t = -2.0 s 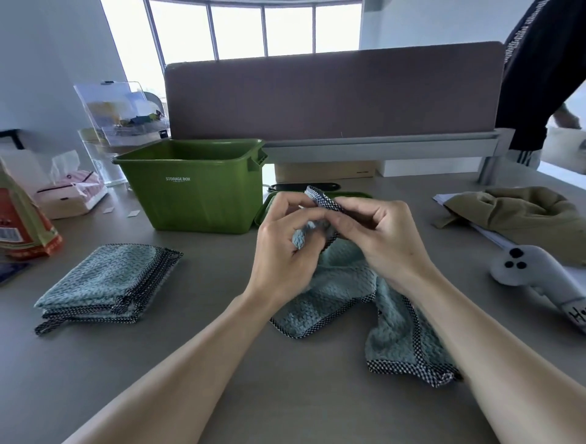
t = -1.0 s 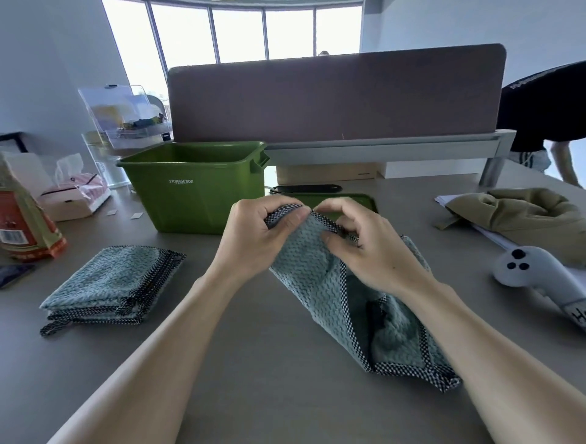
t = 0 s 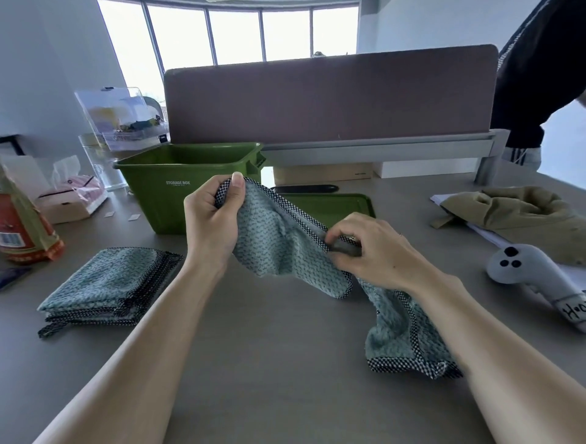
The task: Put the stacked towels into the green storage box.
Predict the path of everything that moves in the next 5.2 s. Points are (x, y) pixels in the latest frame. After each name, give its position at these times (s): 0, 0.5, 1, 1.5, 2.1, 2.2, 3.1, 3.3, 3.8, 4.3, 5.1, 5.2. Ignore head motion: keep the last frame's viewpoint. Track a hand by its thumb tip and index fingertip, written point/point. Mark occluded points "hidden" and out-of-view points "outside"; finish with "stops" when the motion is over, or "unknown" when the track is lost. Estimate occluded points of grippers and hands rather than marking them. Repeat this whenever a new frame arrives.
teal towel with checkered trim: (286, 238) (279, 234) (297, 223) (316, 225) (295, 264) (296, 264) (303, 259) (305, 246) (308, 237) (310, 239) (323, 238) (324, 236)
left hand: (239, 171)/(246, 195) (227, 175)/(238, 199) (232, 178)/(241, 187) (246, 189)/(259, 206) (247, 232)/(245, 249) (244, 232)/(243, 250) (260, 232)/(260, 227) (249, 224)/(248, 218) (247, 220)/(246, 214) (253, 199)/(251, 213) (311, 201)/(310, 204) (311, 201)/(313, 206)
right hand: (327, 253)/(324, 245) (334, 242)/(343, 246) (368, 198)/(369, 203) (379, 181)/(371, 197) (341, 237)/(354, 246) (341, 250)/(348, 254) (355, 243)/(363, 236) (367, 240)/(366, 211) (372, 211)/(369, 200) (366, 205)/(367, 218) (332, 200)/(355, 233) (328, 198)/(345, 234)

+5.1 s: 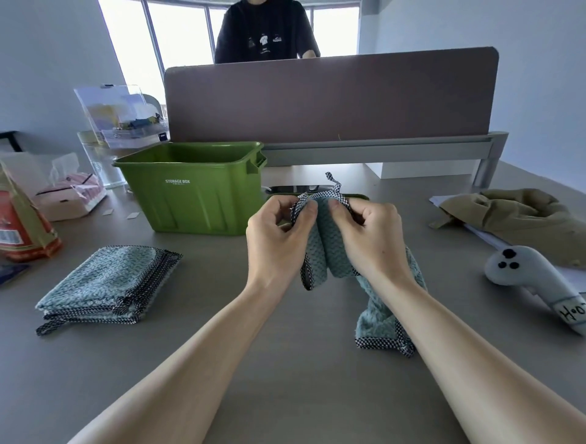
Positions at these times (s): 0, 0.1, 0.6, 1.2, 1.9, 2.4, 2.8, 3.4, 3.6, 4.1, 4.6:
teal towel with checkered trim: (323, 238) (324, 236) (322, 223) (313, 220) (175, 231) (80, 263) (87, 274) (103, 276) (109, 274) stops
teal towel with checkered trim: (385, 316) (385, 316) (385, 316) (385, 316) (385, 316) (385, 316) (385, 316) (385, 316) (385, 316) (393, 293) (365, 307)
left hand: (311, 202)/(310, 205) (312, 201)/(314, 206) (301, 203)/(285, 182) (283, 213)/(274, 188) (169, 254)/(166, 189) (73, 260)/(74, 221) (72, 289)/(101, 249) (90, 273)/(115, 244) (147, 244)/(161, 228) (328, 240)/(317, 252) (338, 266)/(335, 244)
right hand: (332, 200)/(355, 234) (328, 198)/(345, 235) (339, 201)/(326, 208) (338, 205)/(359, 187) (204, 260)/(209, 207) (120, 280)/(130, 239) (102, 291)/(137, 234) (115, 265)/(156, 234) (163, 238)/(188, 222) (371, 245)/(382, 245) (357, 249)/(366, 255)

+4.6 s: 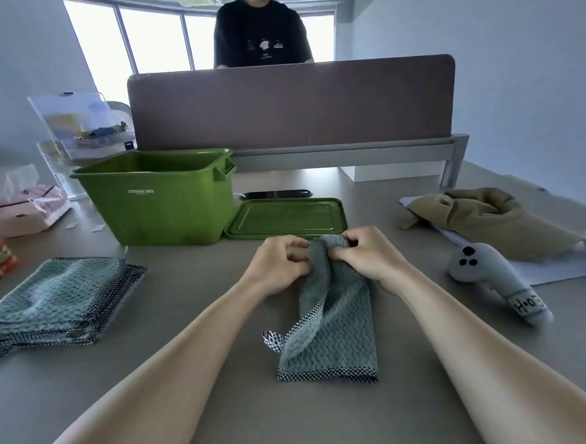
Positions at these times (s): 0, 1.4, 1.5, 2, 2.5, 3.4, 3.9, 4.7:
teal towel with checkered trim: (331, 311) (314, 275) (314, 275) (322, 282) (318, 301) (317, 305) (312, 296) (283, 289)
left hand: (308, 271)/(305, 249) (258, 208)/(247, 219) (258, 205)/(251, 222) (280, 201)/(273, 232) (306, 223)/(314, 229) (300, 238)/(319, 228) (264, 208)/(263, 225) (231, 233)/(230, 246)
right hand: (325, 253)/(335, 258) (357, 201)/(352, 209) (354, 190)/(350, 212) (343, 202)/(365, 232) (320, 211)/(315, 214) (312, 231)/(296, 221) (305, 254)/(319, 233) (317, 276)/(337, 269)

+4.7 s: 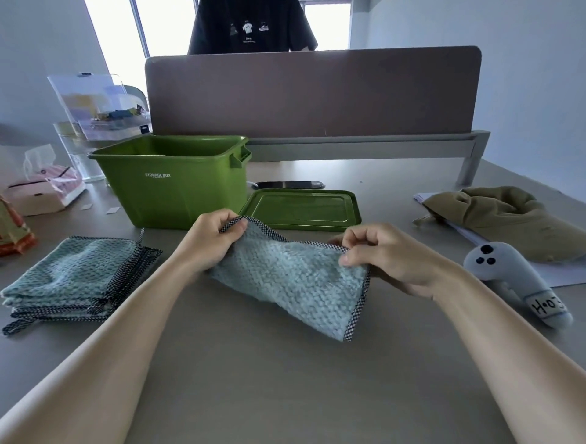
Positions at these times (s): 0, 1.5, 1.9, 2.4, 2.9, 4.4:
teal towel with checkered trim: (298, 277) (317, 297) (318, 297) (329, 302) (338, 278) (318, 244)
left hand: (247, 220)/(245, 233) (267, 264)/(259, 262) (267, 262)/(265, 260) (282, 247)/(280, 241) (276, 234)/(269, 229) (295, 215)/(288, 213)
right hand: (334, 266)/(356, 260) (360, 265)/(372, 271) (360, 271)/(364, 261) (313, 269)/(313, 270) (332, 238)/(329, 247) (339, 220)/(344, 206)

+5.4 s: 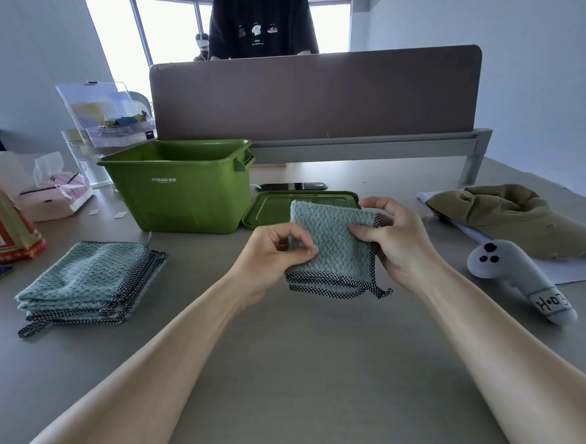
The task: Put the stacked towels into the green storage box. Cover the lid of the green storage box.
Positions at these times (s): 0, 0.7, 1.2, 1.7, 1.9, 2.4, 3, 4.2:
teal towel with checkered trim: (333, 249) (304, 231) (217, 230) (96, 232) (94, 249) (100, 264) (104, 276) (103, 246)
stack of folded teal towels: (91, 288) (91, 288) (91, 288) (91, 288) (91, 288) (91, 288) (91, 288) (100, 259)
left hand: (316, 253)/(314, 244) (292, 247)/(291, 203) (201, 261)/(201, 189) (76, 244)/(79, 204) (72, 262)/(76, 222) (65, 272)/(85, 240) (95, 262)/(103, 242) (89, 252)/(98, 239)
right hand: (347, 232)/(357, 205) (310, 268)/(316, 207) (225, 231)/(249, 187) (123, 226)/(119, 210) (110, 256)/(120, 230) (101, 283)/(122, 256) (91, 279)/(127, 241) (114, 240)/(171, 207)

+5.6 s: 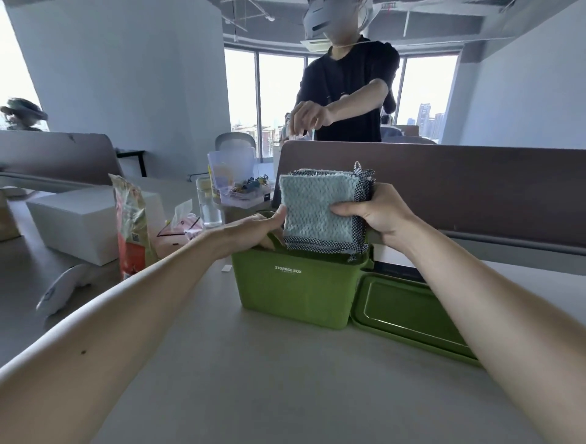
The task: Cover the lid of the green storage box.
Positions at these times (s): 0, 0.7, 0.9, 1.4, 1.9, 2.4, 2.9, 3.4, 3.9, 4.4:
teal towel with checkered trim: (320, 213) (300, 255) (289, 261) (285, 270) (290, 297) (289, 297) (296, 294) (309, 292) (315, 291) (315, 291)
stack of folded teal towels: (325, 215) (303, 256) (292, 261) (286, 270) (290, 298) (289, 297) (296, 295) (309, 293) (315, 292) (315, 292)
green plastic storage box: (300, 275) (292, 308) stops
left hand: (287, 202)/(294, 246) (284, 244)/(271, 214) (281, 258)/(278, 239) (286, 259)/(273, 257) (295, 295)/(276, 291) (273, 302)/(280, 296) (281, 313)/(262, 309) (291, 307)/(281, 300) (302, 289)/(286, 284) (437, 260)/(421, 257)
right hand: (330, 214)/(336, 199) (312, 255)/(306, 237) (299, 257)/(293, 243) (300, 263)/(291, 258) (307, 291)/(327, 282) (315, 289)/(296, 289) (321, 258)/(326, 255) (345, 256)/(338, 253) (343, 251)/(348, 250) (445, 258)/(451, 265)

